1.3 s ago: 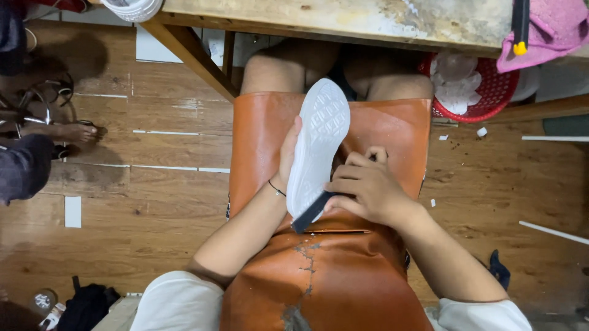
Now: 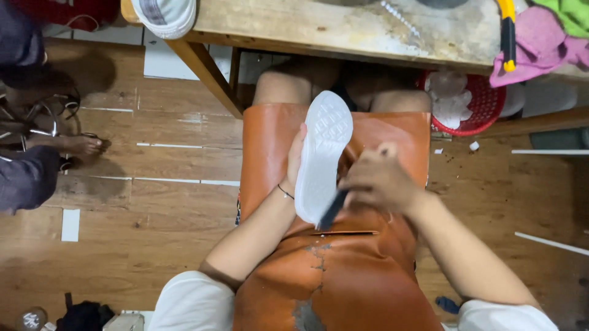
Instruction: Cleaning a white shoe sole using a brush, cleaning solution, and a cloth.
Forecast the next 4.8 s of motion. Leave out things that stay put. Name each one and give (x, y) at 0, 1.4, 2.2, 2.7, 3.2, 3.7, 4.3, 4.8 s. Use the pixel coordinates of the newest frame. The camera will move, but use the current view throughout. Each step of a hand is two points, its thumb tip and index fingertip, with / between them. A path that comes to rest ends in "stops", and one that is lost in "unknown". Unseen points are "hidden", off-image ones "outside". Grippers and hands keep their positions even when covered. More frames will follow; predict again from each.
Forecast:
white-soled sneaker: (323, 156) (324, 163) (324, 157) (323, 156) (322, 156) (325, 160) (286, 191) (261, 196)
black cleaning brush: (343, 195) (357, 145) (353, 160) (347, 186) (349, 186) (368, 192) (394, 262) (386, 287)
left hand: (302, 122)/(338, 139) (303, 126)/(338, 130) (305, 124)/(341, 135) (302, 122)/(336, 133) (302, 123)/(336, 130) (298, 130)/(339, 131) (248, 213)/(302, 163) (239, 249)/(271, 178)
right hand: (341, 195)/(347, 187) (342, 160)/(350, 152) (344, 178)/(351, 168) (348, 187)/(348, 184) (351, 185)/(352, 175) (364, 203)/(368, 189) (392, 269)/(392, 251) (381, 301)/(379, 291)

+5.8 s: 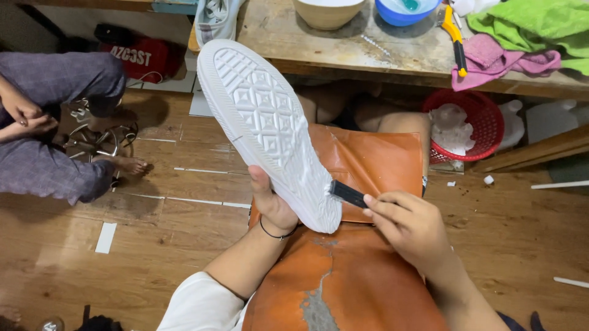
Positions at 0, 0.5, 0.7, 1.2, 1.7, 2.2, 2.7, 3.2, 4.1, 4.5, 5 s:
white-soled sneaker: (271, 138) (275, 138) (288, 140) (296, 139) (308, 140) (316, 147) (320, 155) (332, 163) (333, 161) (336, 167) (331, 163)
black cleaning brush: (370, 203) (377, 199) (375, 200) (379, 201) (376, 202) (368, 217) (357, 220) (352, 213) (393, 162) (379, 166) (374, 167)
left hand: (253, 168)/(272, 125) (252, 160)/(274, 119) (260, 154)/(283, 115) (270, 150)/(297, 111) (280, 141)/(305, 104) (283, 118)/(326, 120) (295, 118)/(333, 119) (313, 126)/(348, 127) (315, 128)/(350, 126) (316, 127)/(351, 122) (310, 121)/(351, 119)
right hand: (366, 217)/(366, 215) (375, 209)/(368, 205) (373, 212)/(367, 210) (383, 208)/(374, 204) (386, 211)/(374, 208) (383, 220)/(370, 220) (371, 221)/(364, 218) (361, 212)/(362, 214) (390, 173)/(386, 167) (382, 172)/(379, 168) (379, 173)/(374, 168)

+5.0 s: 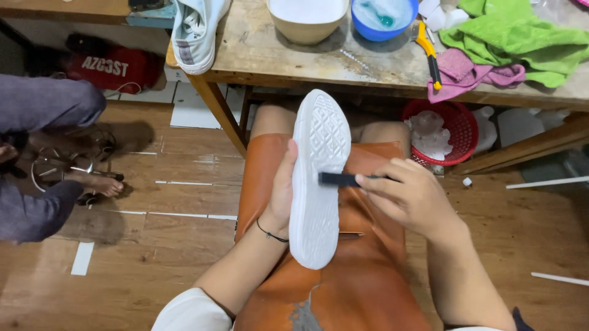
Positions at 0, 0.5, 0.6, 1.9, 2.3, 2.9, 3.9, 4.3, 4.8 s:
white-soled sneaker: (318, 178) (326, 186) (324, 184) (318, 157) (314, 162) (311, 161) (307, 156) (313, 164) (331, 160)
black cleaning brush: (361, 181) (366, 164) (350, 193) (339, 170) (350, 159) (345, 171) (331, 192) (346, 176) (357, 186)
left hand: (296, 137)/(337, 134) (308, 143)/(348, 143) (308, 142)/(347, 143) (301, 130)/(329, 135) (294, 134)/(320, 136) (288, 133)/(321, 134) (290, 125)/(323, 129) (294, 127)/(327, 132) (315, 117)/(345, 131)
right hand: (365, 186)/(361, 182) (369, 184)/(367, 177) (364, 194)/(361, 189) (346, 167)/(347, 168) (348, 174)/(346, 172) (346, 186)/(347, 182) (337, 198)/(331, 194) (347, 185)/(343, 182) (356, 192)/(354, 178)

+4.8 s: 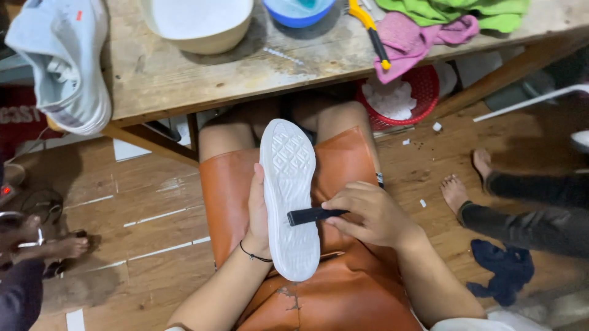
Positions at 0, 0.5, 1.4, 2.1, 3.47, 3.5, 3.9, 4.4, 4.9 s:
white-soled sneaker: (290, 198) (308, 194) (283, 195) (283, 196) (274, 187) (274, 186) (278, 190) (293, 179) (278, 173)
black cleaning brush: (329, 212) (345, 208) (322, 206) (319, 204) (313, 222) (313, 228) (321, 201) (352, 161) (326, 166)
left hand: (257, 153)/(297, 159) (276, 153)/(316, 153) (250, 160)/(285, 154) (252, 162)/(287, 155) (243, 153)/(278, 150) (243, 152)/(278, 149) (246, 150)/(279, 148) (266, 147)/(308, 164) (249, 147)/(292, 153)
right hand: (329, 219)/(322, 206) (346, 215)/(340, 202) (320, 214)/(322, 204) (314, 210)/(322, 192) (312, 224)/(316, 211) (309, 232)/(314, 218) (317, 220)/(319, 209) (339, 167)/(343, 154) (324, 174)/(321, 158)

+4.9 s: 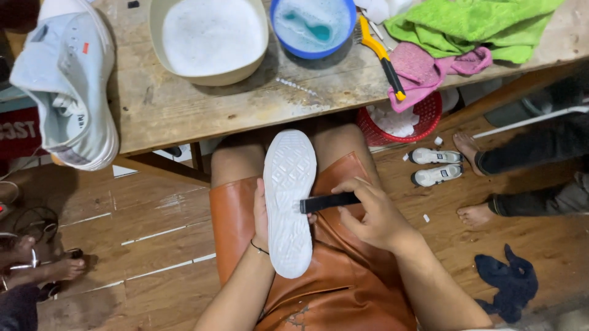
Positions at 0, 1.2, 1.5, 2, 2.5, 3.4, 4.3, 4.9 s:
black cleaning brush: (341, 199) (256, 17) (241, 26) outside (273, 13) (322, 60) (322, 89) (322, 89)
right hand: (338, 207)/(335, 191) (293, 27)/(279, 19) (265, 27)/(255, 26) (267, 8)/(258, 3) (304, 17)/(294, 9) (350, 52)/(342, 45) (372, 173)/(373, 170) (340, 174)/(341, 183)

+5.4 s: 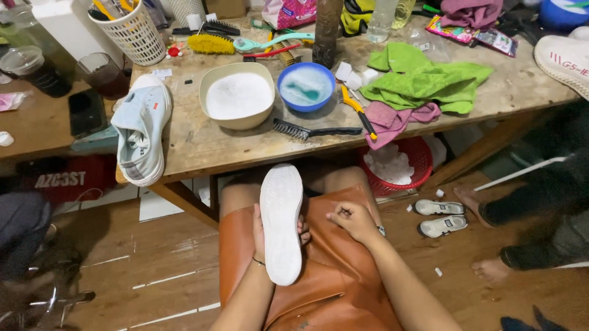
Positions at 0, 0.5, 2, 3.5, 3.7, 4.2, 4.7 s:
white-soled sneaker: (282, 223) (292, 231) (298, 221) (285, 229) (283, 232) (285, 212) (283, 202)
dark plastic bottle with red cap: (326, 31) (326, 31) (326, 31) (405, 98) (391, 144) (339, 208) (336, 195)
left hand: (256, 202)/(297, 214) (266, 210)/(310, 216) (276, 225)/(305, 213) (257, 222)/(293, 214) (257, 220)/(285, 211) (269, 196)/(293, 201) (275, 190)/(287, 195)
right hand: (329, 215)/(334, 217) (334, 212)/(339, 216) (359, 43)/(375, 37) (402, 98)/(391, 91) (396, 181)/(363, 167) (347, 239)/(337, 195) (347, 213)/(336, 191)

